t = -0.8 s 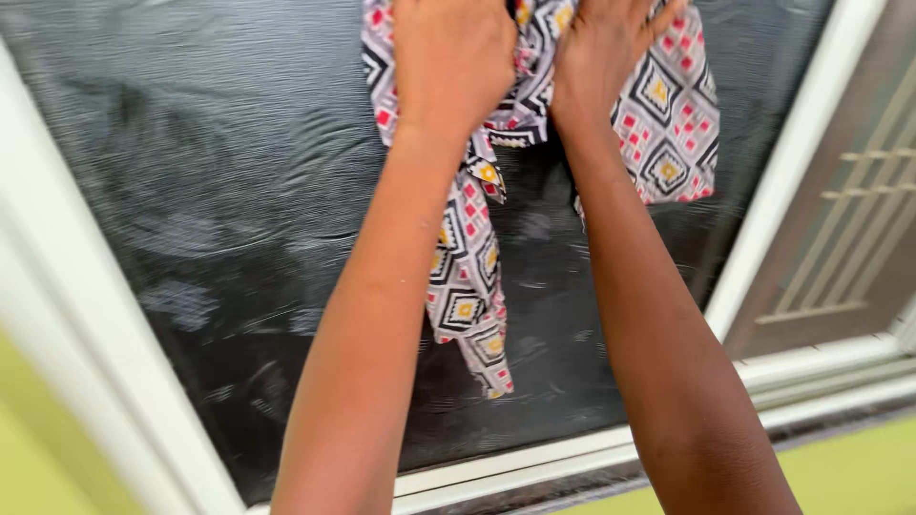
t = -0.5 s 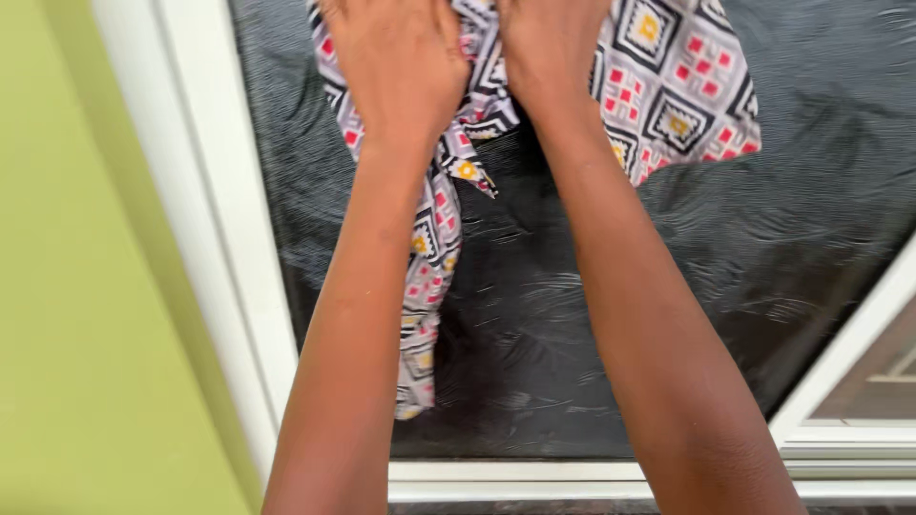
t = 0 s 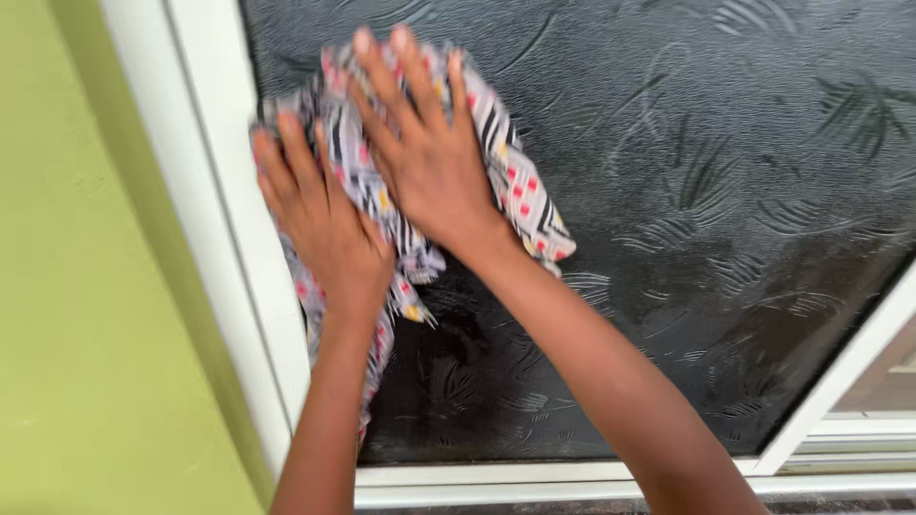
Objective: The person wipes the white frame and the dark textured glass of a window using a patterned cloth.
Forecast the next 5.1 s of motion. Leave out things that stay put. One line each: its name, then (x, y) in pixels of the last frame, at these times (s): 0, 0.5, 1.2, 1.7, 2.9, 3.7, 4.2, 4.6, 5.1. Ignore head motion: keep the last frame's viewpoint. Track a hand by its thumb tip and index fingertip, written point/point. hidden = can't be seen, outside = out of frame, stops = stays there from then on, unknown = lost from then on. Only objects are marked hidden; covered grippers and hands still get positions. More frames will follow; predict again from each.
patterned cloth: (384, 193) (598, 195) (808, 276) (650, 324) (366, 395) (483, 419) (766, 280) (863, 271) (762, 383)
left hand: (352, 190)/(318, 120) (574, 184)/(566, 105) (817, 273)/(870, 220) (635, 310)/(667, 269) (339, 395)/(333, 352) (472, 431)/(459, 402) (764, 287)/(779, 241) (895, 258)/outside (816, 409)/(837, 351)
right hand: (378, 139)/(353, 71) (635, 140)/(641, 71) (856, 250)/outside (698, 291)/(738, 268) (375, 371)/(366, 337) (501, 404)/(487, 375) (772, 255)/(823, 212) (853, 262)/outside (763, 382)/(831, 389)

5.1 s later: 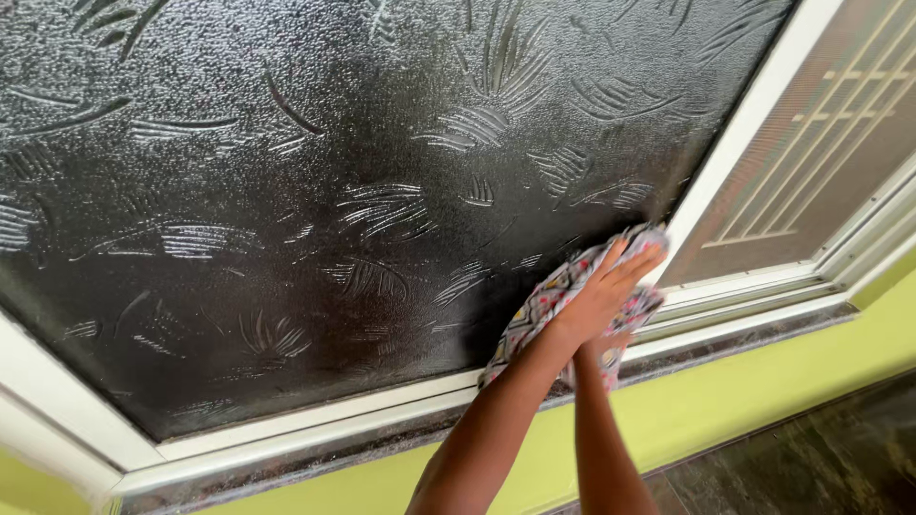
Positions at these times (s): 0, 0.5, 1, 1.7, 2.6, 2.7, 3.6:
patterned cloth: (584, 300) (518, 375) (402, 421) (132, 503) (245, 472) (286, 462) (555, 378)
left hand: (618, 320)/(635, 266) (528, 383)/(551, 352) (391, 444)/(410, 416) outside/(121, 503) (219, 499)/(200, 446) (264, 483)/(248, 432) (554, 390)/(548, 355)
right hand: (589, 298)/(639, 298) (588, 390)/(572, 346) (406, 422)/(447, 394) (115, 497)/(137, 447) (275, 460)/(266, 429) (318, 451)/(307, 417) (584, 353)/(585, 340)

